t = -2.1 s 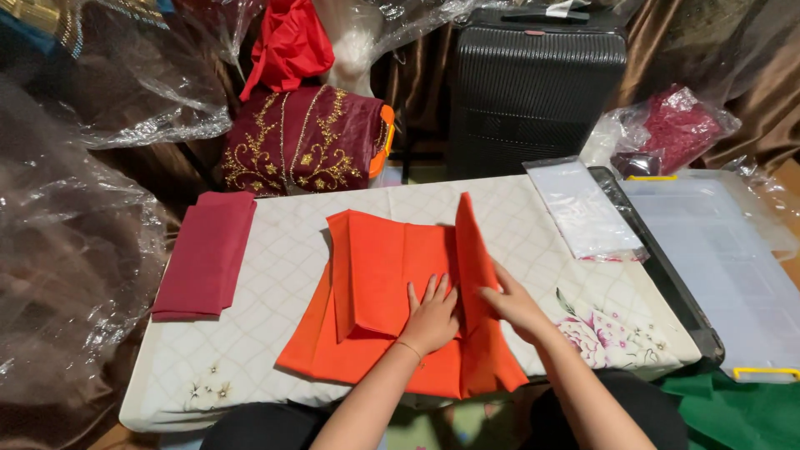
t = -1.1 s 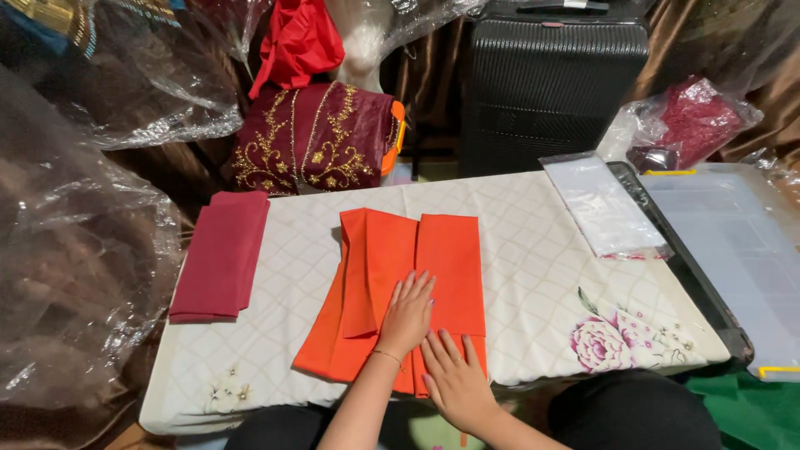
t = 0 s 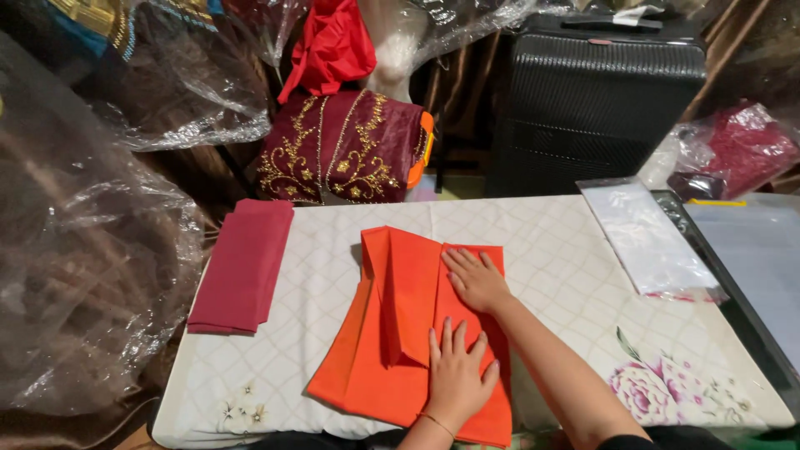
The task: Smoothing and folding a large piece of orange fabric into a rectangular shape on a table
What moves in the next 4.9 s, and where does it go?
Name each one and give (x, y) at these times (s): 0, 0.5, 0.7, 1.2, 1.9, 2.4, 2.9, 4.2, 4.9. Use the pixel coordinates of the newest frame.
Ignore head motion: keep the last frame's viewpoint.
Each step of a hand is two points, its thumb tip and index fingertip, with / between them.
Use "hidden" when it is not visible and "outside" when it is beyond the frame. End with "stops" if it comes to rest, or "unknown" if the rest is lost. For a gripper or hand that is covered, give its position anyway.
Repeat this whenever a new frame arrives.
orange fabric: (419, 335) (423, 337) (425, 339) (455, 338) (499, 333) (501, 327) (507, 330) (482, 334) (480, 339)
left hand: (494, 363)/(482, 334) (478, 358)/(479, 348) (464, 360)/(476, 354) (423, 279)/(419, 288) (446, 295)/(419, 301) (474, 251)/(434, 256) (504, 268)/(456, 253) (467, 330)/(439, 292) (520, 349)/(502, 306)
right hand: (451, 276)/(445, 253) (497, 331)/(499, 307) (493, 342)/(516, 336) (520, 329)/(520, 313) (564, 324)/(570, 315) (559, 323)/(562, 312) (560, 323)/(564, 312) (547, 326)/(552, 311) (549, 334)/(560, 313)

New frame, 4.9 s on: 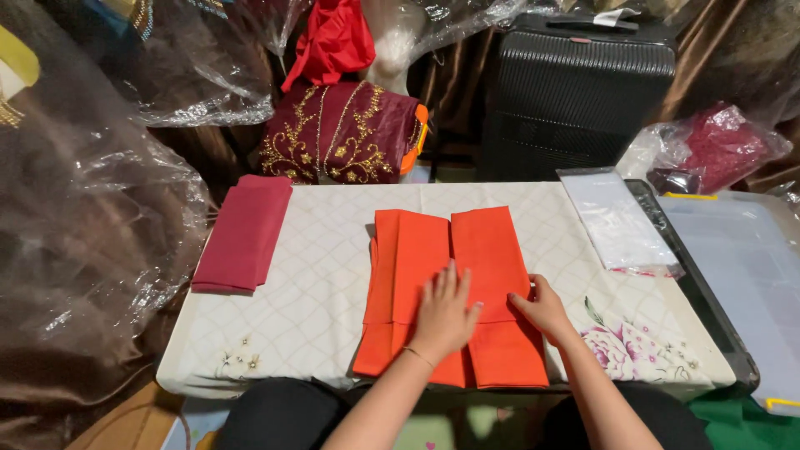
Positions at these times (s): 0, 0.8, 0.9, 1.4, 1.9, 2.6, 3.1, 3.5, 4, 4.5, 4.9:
orange fabric: (448, 300) (413, 294) (413, 294) (406, 296) (406, 295) (407, 288) (466, 227) (450, 287) (443, 297) stops
left hand: (479, 304)/(466, 269) (402, 279)/(402, 271) (388, 272)/(394, 275) (407, 283)/(408, 266) (406, 292)/(401, 265) (400, 283)/(383, 255) (431, 255)/(437, 248) (404, 274)/(412, 272) (416, 284)/(378, 281) (436, 298)/(436, 265) (456, 308)/(452, 284)
right hand: (510, 297)/(522, 281) (410, 285)/(429, 258) (396, 288)/(417, 262) (413, 294)/(406, 287) (412, 250)/(416, 231) (420, 266)/(429, 248) (426, 286)/(424, 218) (472, 293)/(477, 257) (485, 288)/(486, 269) (463, 338)/(458, 310) (471, 349)/(464, 326)

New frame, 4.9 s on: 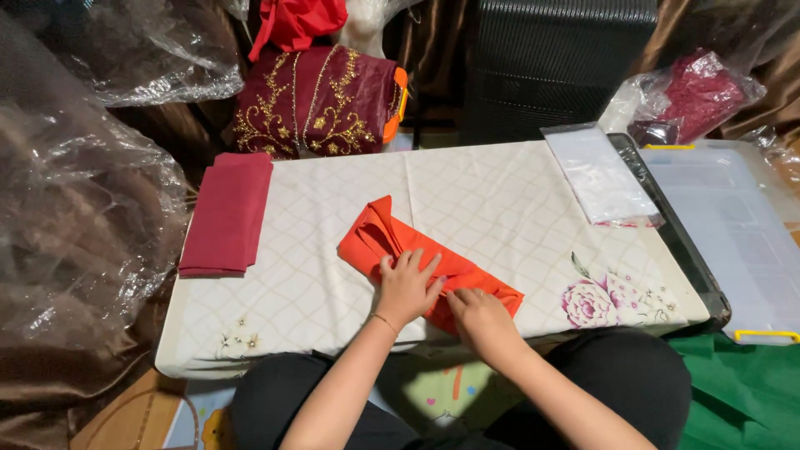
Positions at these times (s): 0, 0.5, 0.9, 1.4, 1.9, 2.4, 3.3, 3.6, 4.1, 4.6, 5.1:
left hand: (441, 277)/(436, 253) (430, 287)/(421, 254) (406, 250)/(389, 227) (371, 242)/(359, 220) (374, 241)/(361, 221) (370, 237)/(359, 229) (368, 244)/(356, 238) (364, 246)/(361, 223) (365, 244)/(364, 223) (384, 260)/(389, 237) (431, 339)/(443, 284)
right hand: (459, 316)/(450, 295) (437, 292)/(438, 267) (437, 291)/(434, 266) (438, 298)/(437, 270) (438, 297)/(431, 280) (440, 297)/(433, 281) (446, 307)/(438, 292) (458, 317)/(454, 292) (460, 343)/(474, 296) (477, 356)/(469, 302) (476, 344)/(466, 306)

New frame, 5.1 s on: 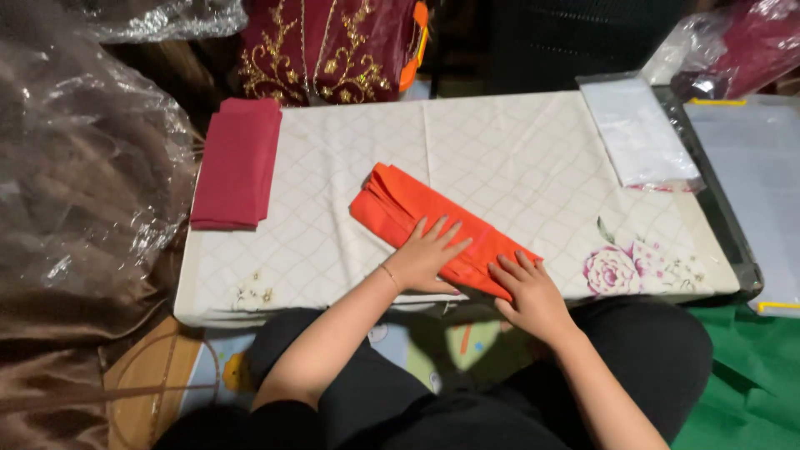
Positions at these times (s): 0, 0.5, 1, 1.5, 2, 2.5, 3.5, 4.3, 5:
orange fabric: (446, 235) (450, 224) (502, 165) (405, 184) (337, 181) (224, 119) (227, 139) (235, 142) (221, 142)
left hand: (452, 296)/(468, 242) (432, 241)/(469, 219) (434, 206)/(454, 187) (379, 180)/(379, 173) (284, 183)/(300, 178) (134, 199)/(177, 194) (195, 209)/(177, 206) (234, 202)/(194, 194) (244, 205)/(219, 189)
right hand: (499, 303)/(490, 265) (503, 274)/(559, 229) (447, 235)/(468, 182) (426, 240)/(424, 219) (340, 203)/(348, 179) (233, 135)/(246, 116) (235, 117)/(249, 79) (224, 159)/(220, 133) (242, 177)/(236, 160)

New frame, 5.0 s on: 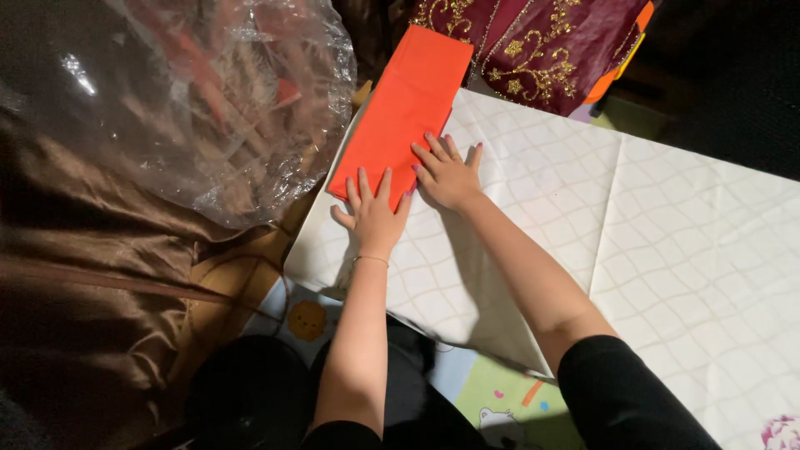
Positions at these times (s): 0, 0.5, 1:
left hand: (407, 197)/(389, 171) (428, 207)/(416, 171) (523, 276)/(523, 241)
right hand: (416, 167)/(414, 146) (472, 227)/(470, 195) (617, 293)/(636, 267)

